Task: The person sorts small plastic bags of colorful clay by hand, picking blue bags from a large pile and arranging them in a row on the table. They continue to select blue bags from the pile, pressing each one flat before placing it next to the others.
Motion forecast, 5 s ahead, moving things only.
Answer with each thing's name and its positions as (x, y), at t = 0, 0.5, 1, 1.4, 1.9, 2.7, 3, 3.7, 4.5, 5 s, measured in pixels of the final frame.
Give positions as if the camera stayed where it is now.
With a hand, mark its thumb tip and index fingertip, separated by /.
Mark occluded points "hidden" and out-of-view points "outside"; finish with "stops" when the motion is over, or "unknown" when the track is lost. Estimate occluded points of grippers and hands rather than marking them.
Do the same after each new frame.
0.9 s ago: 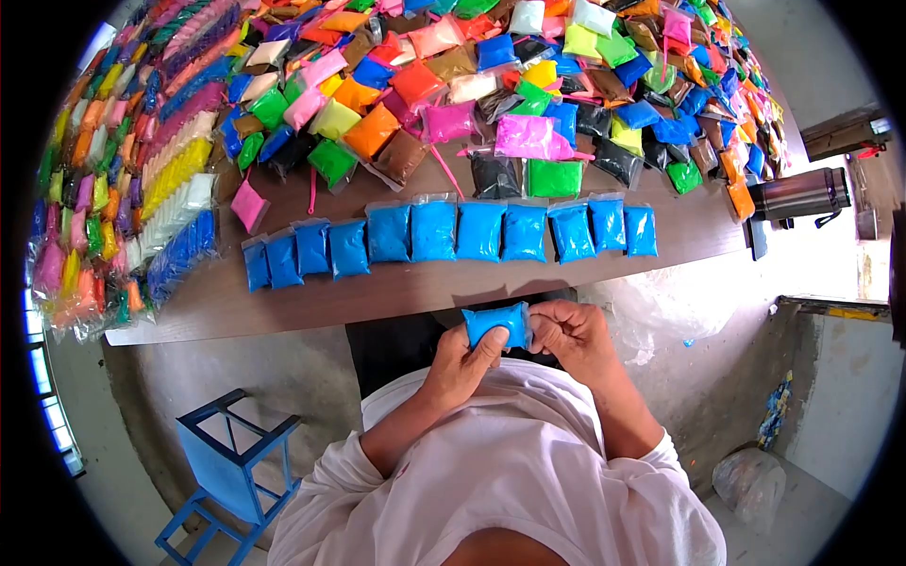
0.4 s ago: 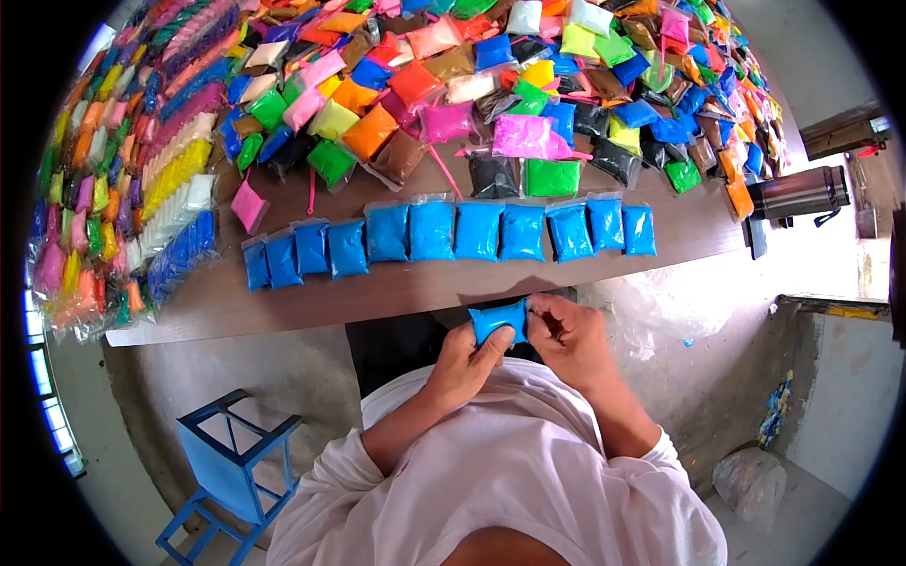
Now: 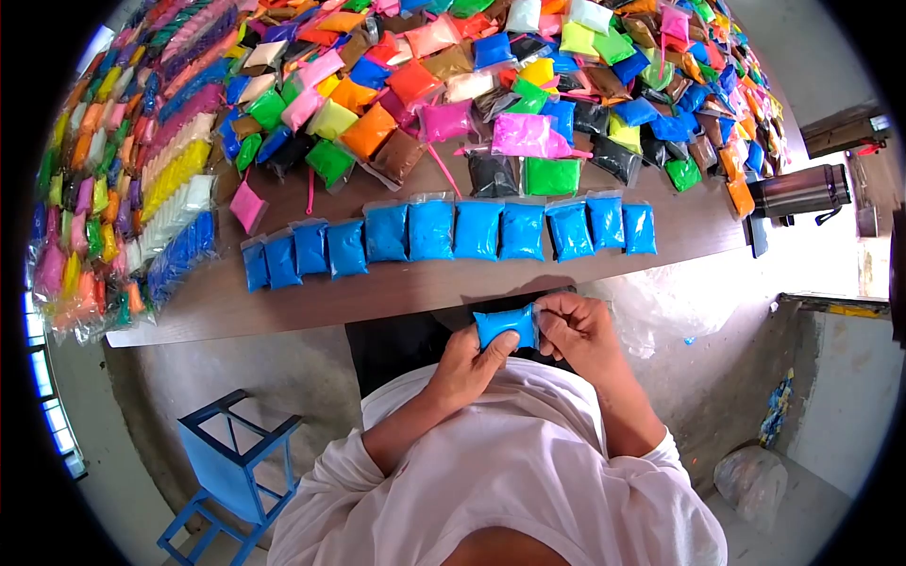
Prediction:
small bag of blue clay: (505, 328) (505, 330) (509, 337) (505, 338) (517, 345) (513, 334) (518, 335) (520, 337) stops
left hand: (514, 333)/(507, 350) (515, 337)/(505, 349) (519, 341)/(515, 361) (519, 340)/(519, 360) (532, 353)/(523, 366) (524, 340)/(522, 359) (530, 341)/(529, 357) (534, 340)/(530, 358) (535, 346)/(530, 365) (540, 349)/(526, 359)
right hand: (541, 321)/(532, 316) (538, 331)/(536, 323) (543, 328)/(531, 329) (536, 329)/(531, 317) (557, 332)/(550, 330) (582, 347)/(582, 348) (562, 345)/(552, 351) (564, 322)/(549, 330) (564, 326)/(548, 333) (554, 342)/(552, 354)

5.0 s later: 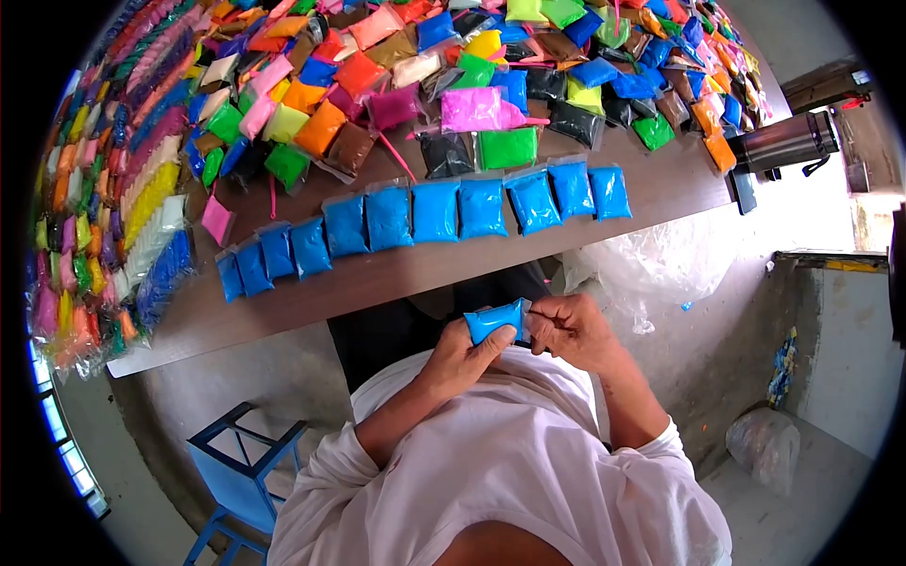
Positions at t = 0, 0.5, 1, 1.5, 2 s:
right hand: (527, 320)/(527, 333) (530, 316)/(529, 327) (531, 327)/(533, 329) (525, 336)/(525, 341) (540, 341)/(542, 339)

